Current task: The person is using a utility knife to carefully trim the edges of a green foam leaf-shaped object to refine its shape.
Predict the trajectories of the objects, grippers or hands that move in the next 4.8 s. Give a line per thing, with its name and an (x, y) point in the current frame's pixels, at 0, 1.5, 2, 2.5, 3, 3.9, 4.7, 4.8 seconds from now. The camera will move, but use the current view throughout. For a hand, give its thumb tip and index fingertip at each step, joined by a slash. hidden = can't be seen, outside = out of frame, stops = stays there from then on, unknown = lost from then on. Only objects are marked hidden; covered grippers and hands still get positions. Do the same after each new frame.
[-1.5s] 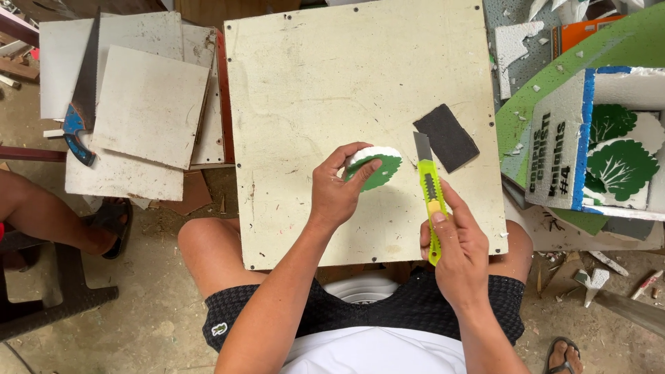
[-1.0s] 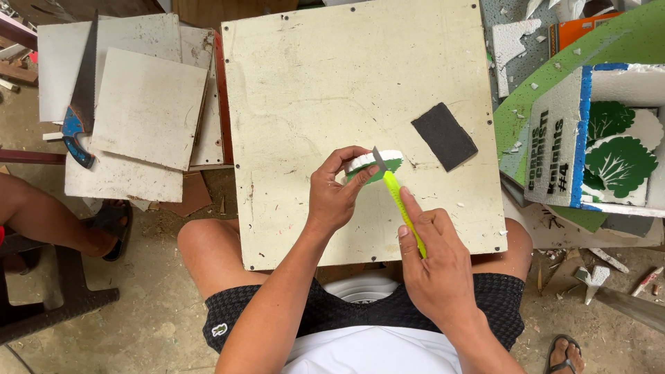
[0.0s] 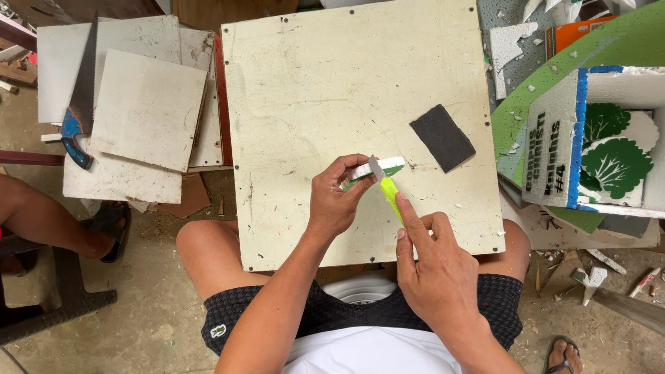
green and white foam leaf cutout: (374, 170) (383, 191) (388, 206) (380, 215) (381, 212) stops
yellow-green utility knife: (395, 201) (442, 175) (425, 183) (411, 183) (412, 178) (436, 186) (413, 205) (417, 208)
left hand: (377, 180)/(371, 161) (373, 164)/(364, 140) (358, 179)/(362, 175) (344, 180)/(350, 183) (357, 176)/(354, 174) (376, 189)/(365, 185) (377, 194)/(364, 184) (377, 195)/(364, 183)
right hand: (406, 235)/(402, 195) (423, 193)/(431, 180) (405, 207)/(420, 188) (398, 214)/(409, 189) (400, 209)/(410, 186) (439, 204)/(435, 186) (429, 211)/(408, 186) (432, 210)/(409, 187)

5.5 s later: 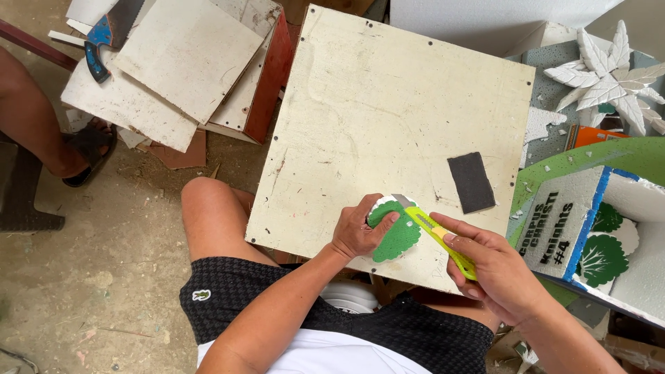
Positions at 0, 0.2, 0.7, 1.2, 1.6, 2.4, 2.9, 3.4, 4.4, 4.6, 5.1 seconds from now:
green and white foam leaf cutout: (393, 228) (394, 228) (394, 227) (395, 227) (392, 226) (401, 216) (399, 211) (404, 192) (404, 205) stops
yellow-green utility knife: (437, 235) (436, 234) (432, 230) (423, 227) (438, 233) (445, 237) (442, 232) (450, 246) (434, 256) (443, 259) (424, 263)
left hand: (396, 215)/(387, 200) (396, 215)/(387, 200) (396, 215)/(386, 199) (396, 213)/(386, 198) (395, 211)/(385, 200) (392, 206)/(385, 192) (391, 210)/(381, 192) (397, 203)/(392, 185) (410, 216)/(411, 198) stops
right hand: (451, 234)/(428, 217) (449, 232)/(427, 215) (443, 230)/(422, 212) (429, 237)/(418, 209) (446, 240)/(432, 213) (449, 263)/(454, 232) (452, 253)/(450, 221) (454, 270)/(454, 237) (425, 280)/(439, 254) (446, 275)/(444, 254) (436, 271)/(430, 249)

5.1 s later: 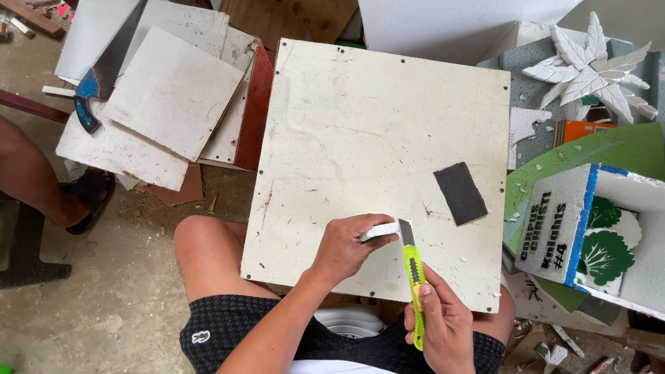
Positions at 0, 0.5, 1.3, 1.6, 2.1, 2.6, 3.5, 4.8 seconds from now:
yellow-green utility knife: (415, 280) (411, 279) (416, 276) (416, 278) (415, 278) (413, 276) (400, 269) (405, 269)
right hand: (425, 288)/(419, 264) (414, 288)/(413, 265) (415, 289)/(422, 265) (414, 290)/(420, 265) (415, 291)/(420, 265) (410, 289)/(416, 264) (403, 297)/(408, 263) (409, 294)/(410, 262)

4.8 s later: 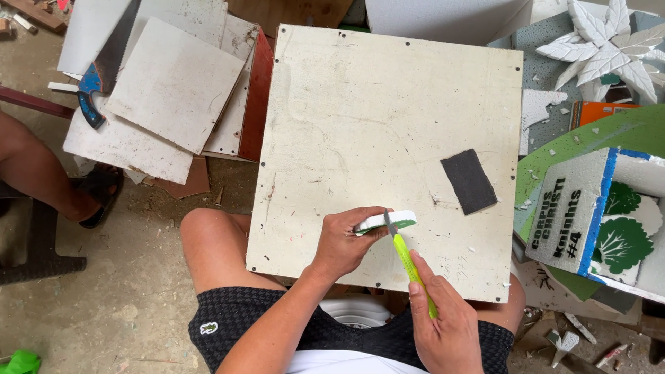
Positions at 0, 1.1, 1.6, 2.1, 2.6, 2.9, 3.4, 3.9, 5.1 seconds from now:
green and white foam leaf cutout: (386, 221) (385, 220) (381, 215) (379, 204) (396, 218) (412, 227) (401, 226) (404, 226) (376, 196)
yellow-green utility knife: (408, 262) (410, 260) (425, 260) (426, 253) (453, 232) (460, 228) (447, 222) (450, 222) (411, 248)
left hand: (388, 232)/(388, 211) (391, 231)/(390, 210) (388, 218)/(383, 197) (388, 212)/(388, 192) (400, 209)/(395, 189) (401, 213)/(392, 201) (389, 218)/(381, 184) (393, 220)/(380, 184) (388, 207)/(387, 190)
right hand: (412, 288)/(414, 255) (418, 286)/(417, 257) (440, 272)/(434, 235) (433, 263)/(430, 223) (444, 244)/(439, 230) (446, 237)/(448, 236) (425, 236)/(434, 235) (427, 237)/(437, 235) (413, 258)/(411, 225)

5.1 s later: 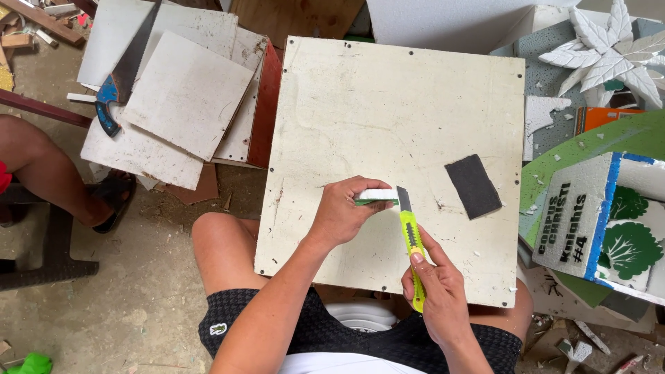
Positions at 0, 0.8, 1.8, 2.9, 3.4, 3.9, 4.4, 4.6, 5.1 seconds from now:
green and white foam leaf cutout: (378, 196) (390, 210) (402, 212) stops
yellow-green utility knife: (414, 247) (453, 225) (466, 225) (412, 247) (413, 249) (411, 244) (434, 253) (425, 253) (419, 253)
left hand: (390, 207)/(389, 190) (388, 197)/(378, 169) (395, 222)/(393, 201) (390, 222)/(390, 206) (392, 220)/(391, 205) (392, 222)/(389, 206) (393, 215)/(387, 189) (391, 217)/(391, 197) (390, 218)/(391, 199)
right hand: (415, 257)/(414, 225) (450, 240)/(449, 222) (475, 241)/(473, 209) (413, 269)/(414, 233) (415, 270)/(415, 237) (414, 264)/(414, 233) (442, 258)/(439, 223) (431, 257)/(428, 225) (423, 257)/(419, 226)

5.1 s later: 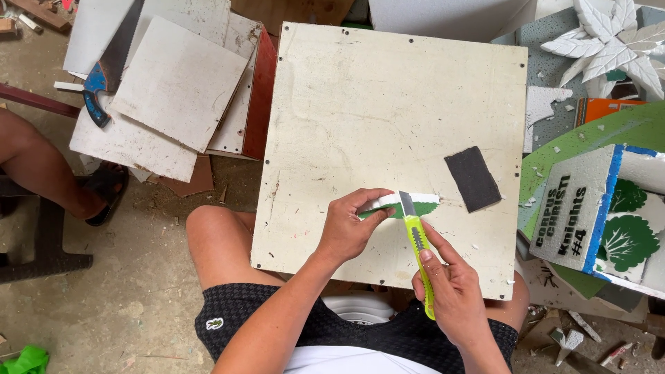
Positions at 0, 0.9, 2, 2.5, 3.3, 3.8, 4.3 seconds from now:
yellow-green utility knife: (420, 250) (415, 238) (393, 238) (394, 235) (394, 231) (403, 235) (407, 234)
right hand: (424, 254)/(420, 223) (414, 250)/(418, 215) (392, 264)/(395, 227) (391, 261)/(396, 225) (393, 257)/(397, 220) (404, 257)/(408, 225) (413, 257)/(417, 225)

